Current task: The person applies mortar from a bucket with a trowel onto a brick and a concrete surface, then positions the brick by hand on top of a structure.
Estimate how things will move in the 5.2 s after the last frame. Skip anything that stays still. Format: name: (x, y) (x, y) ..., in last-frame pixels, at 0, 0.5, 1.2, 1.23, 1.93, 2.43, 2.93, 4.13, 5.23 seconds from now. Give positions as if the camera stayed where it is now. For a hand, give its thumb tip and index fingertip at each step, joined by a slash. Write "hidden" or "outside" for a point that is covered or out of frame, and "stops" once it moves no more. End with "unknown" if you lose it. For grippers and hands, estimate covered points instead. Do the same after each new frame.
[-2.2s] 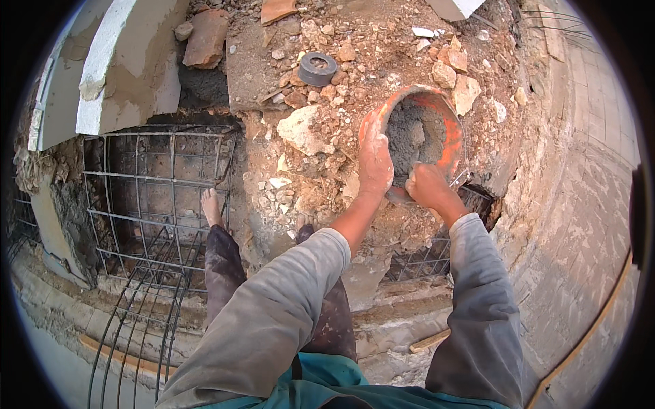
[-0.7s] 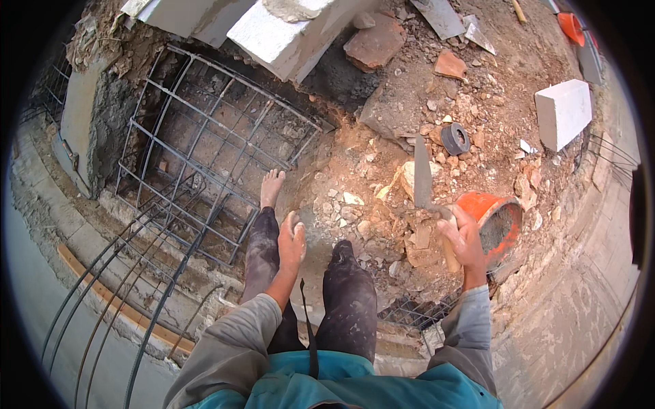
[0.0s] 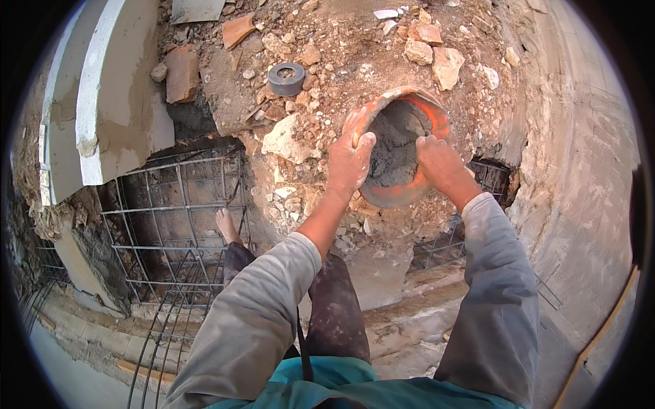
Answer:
orange mortar bucket: (397, 146) (410, 155) (402, 133) (402, 133) (402, 133) (399, 135) (403, 147) (295, 136) (397, 131)
wooden-handled trowel: (414, 127) (403, 182) (277, 196) (255, 210) (236, 207) (422, 126) (393, 169) (199, 194) (390, 126)
left hand: (372, 135)/(366, 113) (415, 152)/(417, 128) (245, 219)/(242, 213) (238, 229)/(236, 224) (248, 250)/(244, 245) (373, 144)/(353, 126) (380, 154)/(367, 129) (246, 250)/(251, 249) (375, 146)/(361, 117)
right hand: (425, 159)/(425, 151) (389, 194)/(395, 191) (317, 230)/(309, 208) (295, 237)/(285, 216) (263, 220)/(265, 210) (436, 150)/(438, 145) (391, 185)/(396, 180) (207, 184)/(212, 180) (413, 153)/(412, 146)

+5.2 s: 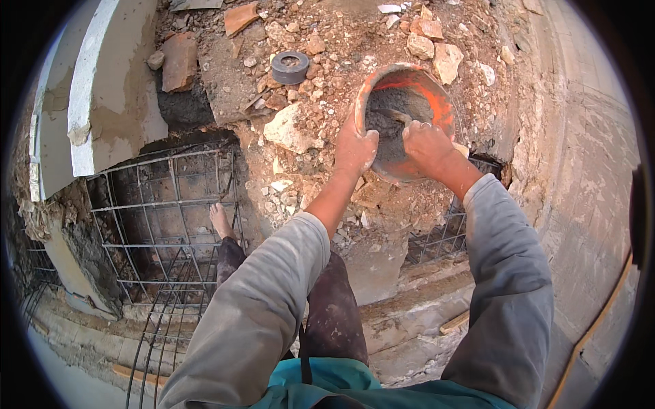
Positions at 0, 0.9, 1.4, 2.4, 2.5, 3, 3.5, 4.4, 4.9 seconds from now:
orange mortar bucket: (404, 121) (423, 146) (403, 117) stops
wooden-handled trowel: (393, 118) (386, 152) (433, 130) (227, 180) (251, 181) (426, 119) (408, 113) stops
left hand: (379, 136)/(364, 108) (398, 156)/(399, 120) (316, 117)/(301, 110) (215, 301)/(212, 304) (212, 287)/(209, 288) (106, 158)/(68, 157) (115, 137)/(78, 119) (118, 145)/(83, 121) (115, 157)/(80, 131)
right hand: (416, 144)/(414, 137) (379, 179)/(383, 176) (428, 175)/(433, 172) (245, 182)/(248, 177) (279, 199)/(281, 187) (444, 155)/(447, 134) (397, 157)/(417, 133) (259, 131)/(275, 115) (160, 80)/(163, 57)

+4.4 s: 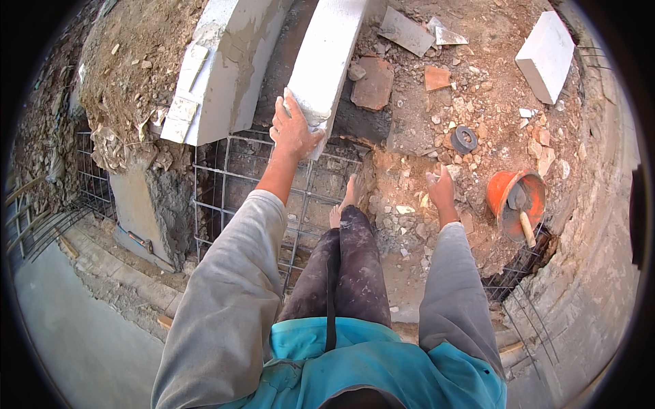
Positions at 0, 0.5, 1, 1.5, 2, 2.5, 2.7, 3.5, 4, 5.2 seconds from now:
large flat brick slab: (372, 83) (372, 83) (372, 83) (369, 86) (374, 88) (358, 119) (354, 118) (348, 117) (351, 109) (355, 118)
left hand: (319, 134)/(284, 91) (317, 144)/(283, 100) (315, 149)/(279, 103) unknown
right hand: (428, 174)/(440, 165) (356, 90)/(364, 71) (419, 81)/(430, 86) (368, 102)/(377, 115) (370, 103)/(379, 109) (370, 131)/(365, 134) (360, 128)/(360, 132) (350, 130)/(350, 137) (358, 121)/(354, 129) (421, 100)/(439, 94)

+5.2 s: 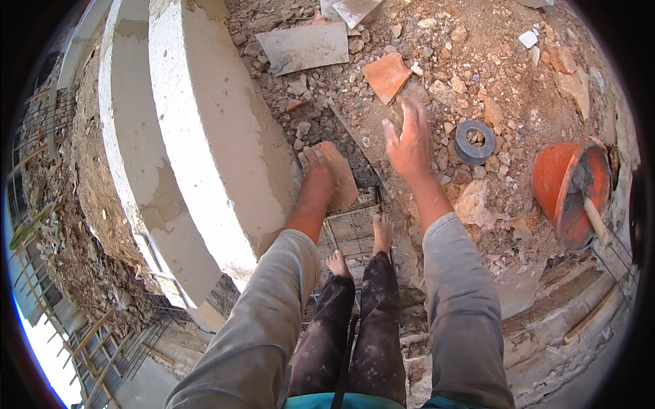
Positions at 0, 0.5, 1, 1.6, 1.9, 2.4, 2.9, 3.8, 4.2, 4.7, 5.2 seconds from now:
large flat brick slab: (335, 176) (333, 176) (332, 176) (330, 174) (333, 174) (332, 171) (323, 162) (324, 170) (331, 172) (331, 167) (337, 179)
small reddish brick piece: (562, 59) (562, 59) (562, 59) (559, 64) (553, 59) (359, 189) (346, 172) (360, 177) (368, 182) (370, 172) (364, 177)
left hand: (332, 184)/(314, 149) (333, 191)/(315, 154) (332, 194)/(314, 153) (334, 186)/(318, 156) (327, 184)/(314, 157) (334, 184)/(316, 152) (336, 185)/(331, 149) (333, 184)/(340, 158) (353, 184)/(347, 160) (357, 176)/(348, 165) (355, 172)/(350, 151)
right hand: (385, 122)/(402, 97) (413, 53)/(431, 23) (547, 78)/(568, 84) (563, 68)/(581, 66) (553, 49)/(570, 57) (355, 187)/(365, 195) (344, 180)/(355, 180) (359, 187)/(361, 186) (368, 186)/(362, 186) (369, 181)/(363, 182) (373, 197)/(374, 192)

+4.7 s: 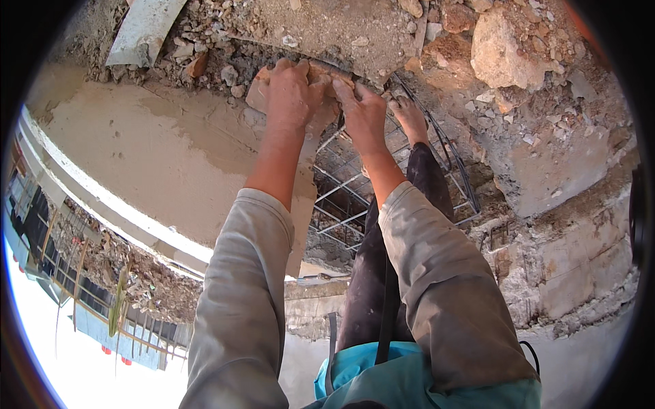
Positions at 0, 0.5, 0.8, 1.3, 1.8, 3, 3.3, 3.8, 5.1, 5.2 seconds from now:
orange mortar bucket: hidden hidden hidden hidden hidden hidden hidden (629, 216) (456, 303) (427, 273)
large flat brick slab: (278, 100) (293, 106) (298, 109) (284, 105) (285, 105) (286, 123) stops
small reddish brick piece: (327, 78) (328, 86) (329, 86) (328, 90) (328, 91) (322, 103) stops
left hand: (323, 88)/(306, 80) (318, 83)/(299, 65) (316, 81)/(296, 65) (314, 86)/(305, 67) (316, 81)/(283, 63) (580, 158)/(512, 78) unknown
right hand: (338, 87)/(337, 89) (365, 97)/(368, 89) (341, 106)/(345, 90) (337, 100)/(339, 104) (341, 97)/(348, 96) unknown

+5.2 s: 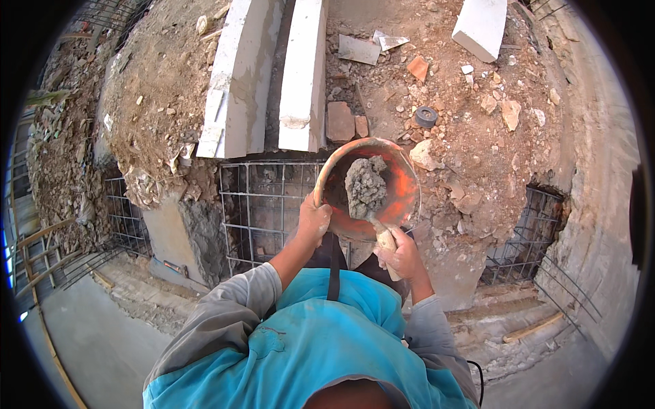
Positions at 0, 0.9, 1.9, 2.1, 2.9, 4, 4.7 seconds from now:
orange mortar bucket: (367, 189) (317, 211) (378, 141) (387, 144) (395, 130) (328, 204) (310, 210)
wooden-handled trowel: (368, 196) (329, 201) (355, 165) (406, 152) (418, 141) (342, 192) (353, 167)
left hand: (325, 212)/(327, 191) (285, 232)/(282, 207) (317, 170)/(320, 126) (333, 170)/(335, 122) (354, 159)/(361, 115) (293, 228)/(292, 208) (281, 234)/(279, 217)
right hand: (377, 250)/(378, 229) (368, 234)/(365, 216) (388, 207)/(386, 190) (411, 192)/(412, 176) (418, 170)/(425, 156) (355, 239)/(349, 221) (361, 203)/(365, 180)

